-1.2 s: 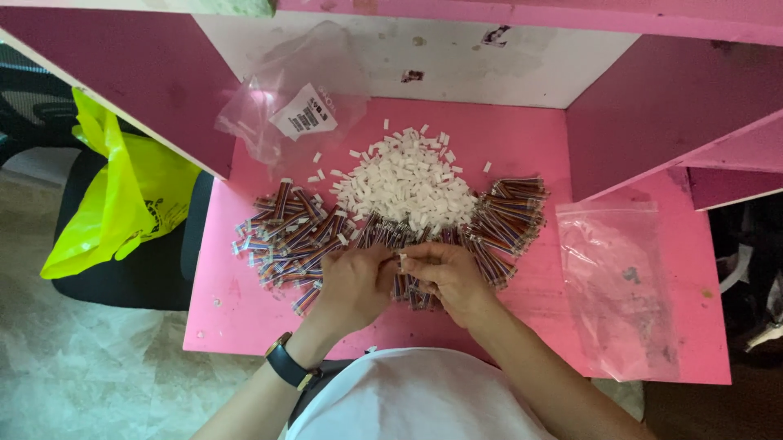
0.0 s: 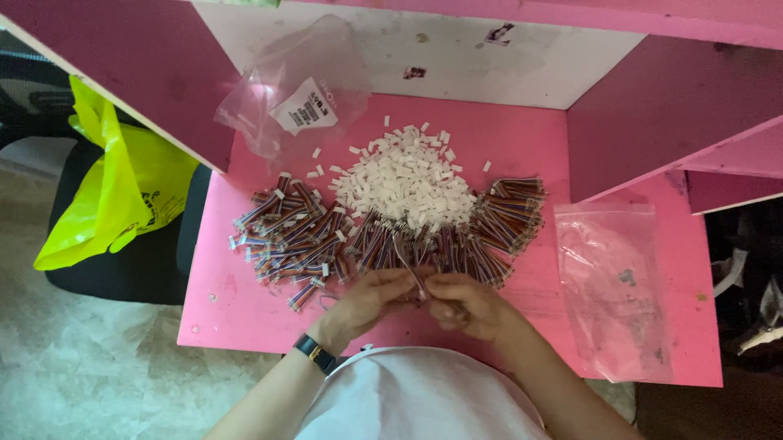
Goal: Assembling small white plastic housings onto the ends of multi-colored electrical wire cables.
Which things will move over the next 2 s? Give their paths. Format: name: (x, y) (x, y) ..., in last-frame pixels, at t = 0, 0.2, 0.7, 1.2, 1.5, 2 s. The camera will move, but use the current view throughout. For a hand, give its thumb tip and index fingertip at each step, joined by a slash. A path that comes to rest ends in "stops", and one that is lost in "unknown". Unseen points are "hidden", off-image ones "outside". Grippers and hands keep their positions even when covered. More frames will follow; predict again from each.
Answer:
multi-colored wire cable: (410, 269) (418, 257) (410, 262) (412, 288) (411, 284) (409, 281)
left hand: (416, 277)/(431, 276) (413, 262)/(421, 267) (413, 254)/(420, 265) (439, 272)/(423, 300) (425, 259)/(422, 286) (420, 264)/(427, 281)
right hand: (428, 286)/(432, 293) (432, 264)/(423, 283) (415, 286)/(416, 300) (434, 246)/(422, 258) (415, 237)/(411, 242) (435, 241)/(429, 248)

